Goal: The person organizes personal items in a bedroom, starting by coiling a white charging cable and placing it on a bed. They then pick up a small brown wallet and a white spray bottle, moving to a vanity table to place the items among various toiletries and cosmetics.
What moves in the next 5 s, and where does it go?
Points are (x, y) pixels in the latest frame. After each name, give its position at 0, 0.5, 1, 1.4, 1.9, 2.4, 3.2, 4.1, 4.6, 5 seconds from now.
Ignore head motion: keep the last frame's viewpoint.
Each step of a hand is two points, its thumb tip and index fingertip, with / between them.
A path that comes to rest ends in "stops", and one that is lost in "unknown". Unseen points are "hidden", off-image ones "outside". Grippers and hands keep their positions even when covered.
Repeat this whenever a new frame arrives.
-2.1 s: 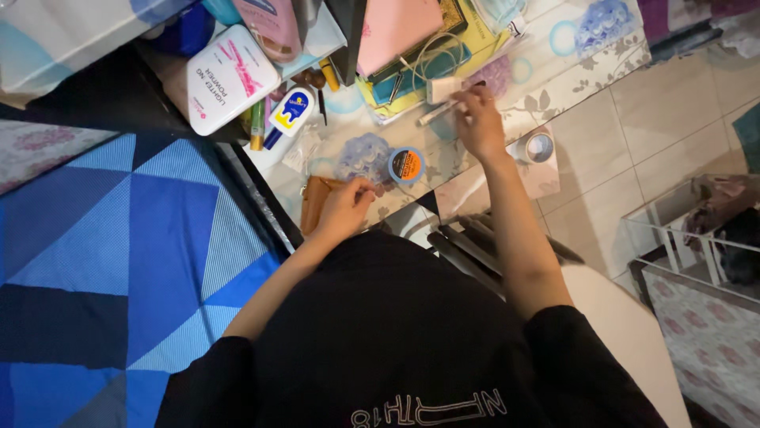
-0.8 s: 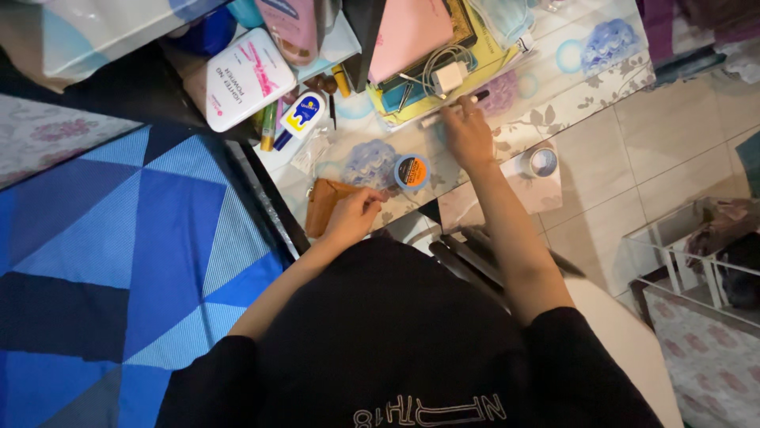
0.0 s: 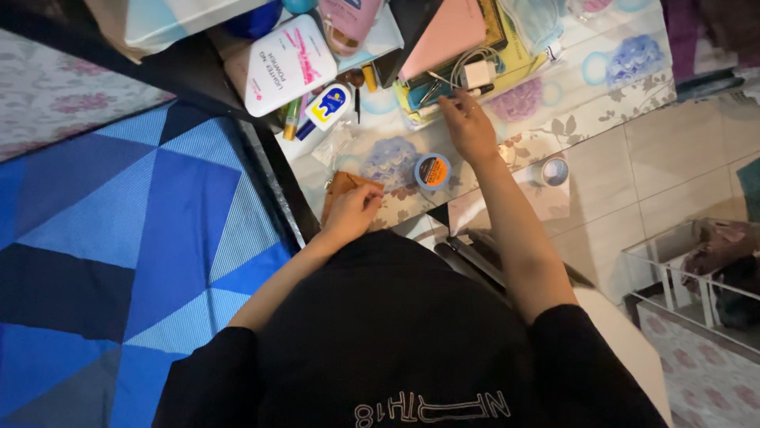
white pen with black tip: (463, 126) (453, 135) (458, 153) (467, 130) (425, 100) (435, 94) stops
blue jar with orange and black label: (432, 172) (430, 174) (428, 179) (434, 190) (435, 189) (434, 190) (290, 24) (332, 104) (314, 105) (429, 111)
left hand: (380, 199)/(380, 194) (372, 196)/(368, 187) (423, 150)/(433, 141) (434, 137)/(438, 133) (407, 122)/(407, 116) (418, 124)/(417, 103) (330, 166)/(327, 154) (314, 150)/(312, 135) (311, 143)/(296, 117) (321, 146)/(317, 129)
right hand: (449, 113)/(442, 98) (413, 193)/(427, 161) (418, 195)/(427, 162) (426, 208)/(433, 174) (426, 207)/(432, 175) (426, 206)/(433, 175) (282, 107)/(299, 21) (317, 141)/(327, 95) (301, 148)/(311, 100) (399, 148)/(444, 99)

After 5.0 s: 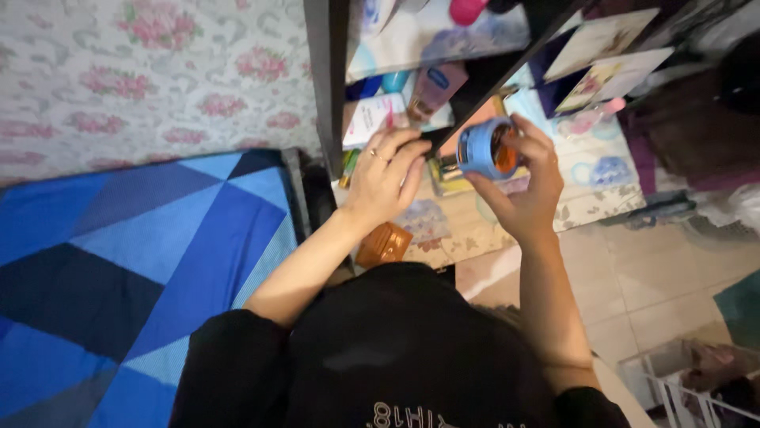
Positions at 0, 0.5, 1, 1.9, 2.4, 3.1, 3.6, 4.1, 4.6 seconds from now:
blue jar with orange and black label: (489, 150) (436, 26) (430, 9) hidden hidden hidden hidden hidden hidden
small brown wallet: (384, 246) (384, 246) (384, 246) (386, 245) (422, 233) (492, 253) (545, 283) (586, 303) (582, 312)
left hand: (416, 161)/(420, 146) (409, 98)/(405, 72) (408, 101)/(406, 75) (392, 252)/(364, 221) (420, 227)/(405, 221) (471, 249)/(473, 241) (507, 277)/(506, 271) (566, 307)/(573, 300) (565, 314)/(564, 304)
right hand: (467, 172)/(507, 136) (423, 67)/(456, 31) (419, 50)/(455, 15) (399, 246)/(406, 222) (428, 247)/(427, 237) (507, 259)/(493, 250) (561, 298)/(551, 280) (565, 321)/(607, 304) (563, 333)/(601, 314)

